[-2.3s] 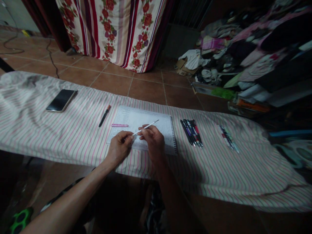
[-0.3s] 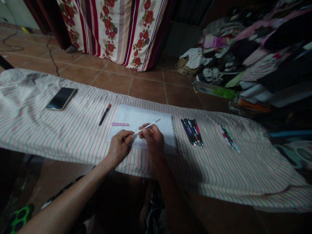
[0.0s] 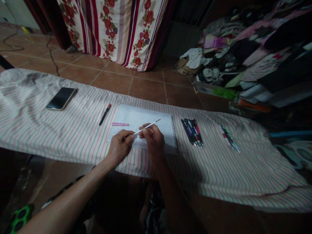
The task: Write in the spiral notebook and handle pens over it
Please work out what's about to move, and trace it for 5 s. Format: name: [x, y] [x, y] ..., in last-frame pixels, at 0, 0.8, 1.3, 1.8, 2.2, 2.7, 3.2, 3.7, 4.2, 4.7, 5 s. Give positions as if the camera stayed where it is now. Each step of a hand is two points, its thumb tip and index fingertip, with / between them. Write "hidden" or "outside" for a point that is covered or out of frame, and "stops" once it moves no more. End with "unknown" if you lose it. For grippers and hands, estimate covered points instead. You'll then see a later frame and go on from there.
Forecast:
white pen ink refill: [147, 126] [147, 127] [148, 126] [149, 126] [149, 125] [148, 126] [148, 127] [156, 126] [158, 125] [157, 125] [155, 125]
pink pen barrel with clip: [120, 124] [120, 124] [120, 124] [120, 124] [120, 124] [120, 124] [120, 124] [121, 124] [124, 128] [130, 134] [130, 134]
left hand: [133, 136]/[135, 136] [133, 136]/[136, 137] [134, 136]/[136, 135] [136, 135]/[135, 134] [135, 134]/[135, 134] [135, 134]/[133, 134] [134, 133]/[132, 134] [122, 127]/[126, 123] [124, 128]/[126, 127] [128, 135]/[131, 134] [128, 134]/[131, 133]
right hand: [143, 128]/[144, 127] [142, 129]/[142, 129] [143, 129]/[143, 128] [141, 130]/[140, 128] [139, 131]/[138, 129] [138, 131]/[137, 130] [138, 131]/[136, 131] [145, 128]/[144, 128] [147, 127]/[146, 127] [146, 127]/[145, 127] [144, 128]/[142, 128]

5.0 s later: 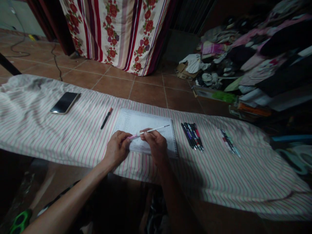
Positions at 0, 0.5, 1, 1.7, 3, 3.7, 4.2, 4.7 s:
white pen ink refill: [155, 129] [149, 130] [144, 129] [141, 131] [140, 132] [134, 133] [133, 134] [132, 132]
pink pen barrel with clip: [131, 138] [131, 139] [130, 141] [129, 140] [127, 142] [122, 143] stops
right hand: [144, 132]/[143, 132] [140, 134]/[141, 133] [135, 135]/[132, 132] [140, 130]/[135, 138] [137, 132]/[132, 135] [131, 134]/[127, 142] [130, 135]/[126, 142] [142, 134]/[141, 131]

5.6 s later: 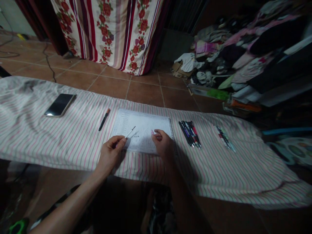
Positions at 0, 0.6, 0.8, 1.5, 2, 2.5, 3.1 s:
small metal pen spring: [136, 136] [136, 136] [136, 136] [136, 136] [136, 136] [139, 133] [142, 129]
right hand: [153, 134]/[154, 131] [158, 130]/[156, 128] [157, 132]/[157, 129] [154, 136]/[156, 131] [139, 137]/[137, 135] [136, 137]/[136, 136] [144, 129]/[143, 128]

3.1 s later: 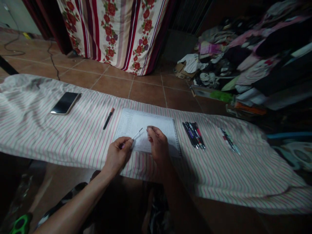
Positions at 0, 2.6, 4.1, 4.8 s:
white pen ink refill: [137, 134] [142, 137] [145, 132] [143, 132]
pink pen barrel with clip: [126, 144] [131, 146] [134, 144] [132, 143]
left hand: [133, 140]/[133, 143] [138, 142]/[138, 145] [141, 140]/[141, 143] [140, 140]/[139, 142]
right hand: [149, 129]/[147, 128] [149, 130]/[148, 131] [156, 129]/[155, 128] [157, 138]/[159, 136]

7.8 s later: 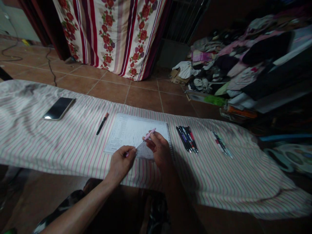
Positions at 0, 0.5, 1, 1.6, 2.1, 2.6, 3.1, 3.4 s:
pink pen tip section: [150, 134] [143, 136] [141, 138] [142, 138] [141, 139] [142, 140] [139, 145] [139, 147]
right hand: [151, 133]/[149, 132] [143, 136]/[142, 136] [139, 138]/[139, 137] [139, 139]/[140, 135] [137, 141]/[140, 141] [137, 143]/[142, 138] [135, 149]/[138, 147] [132, 146]/[135, 151]

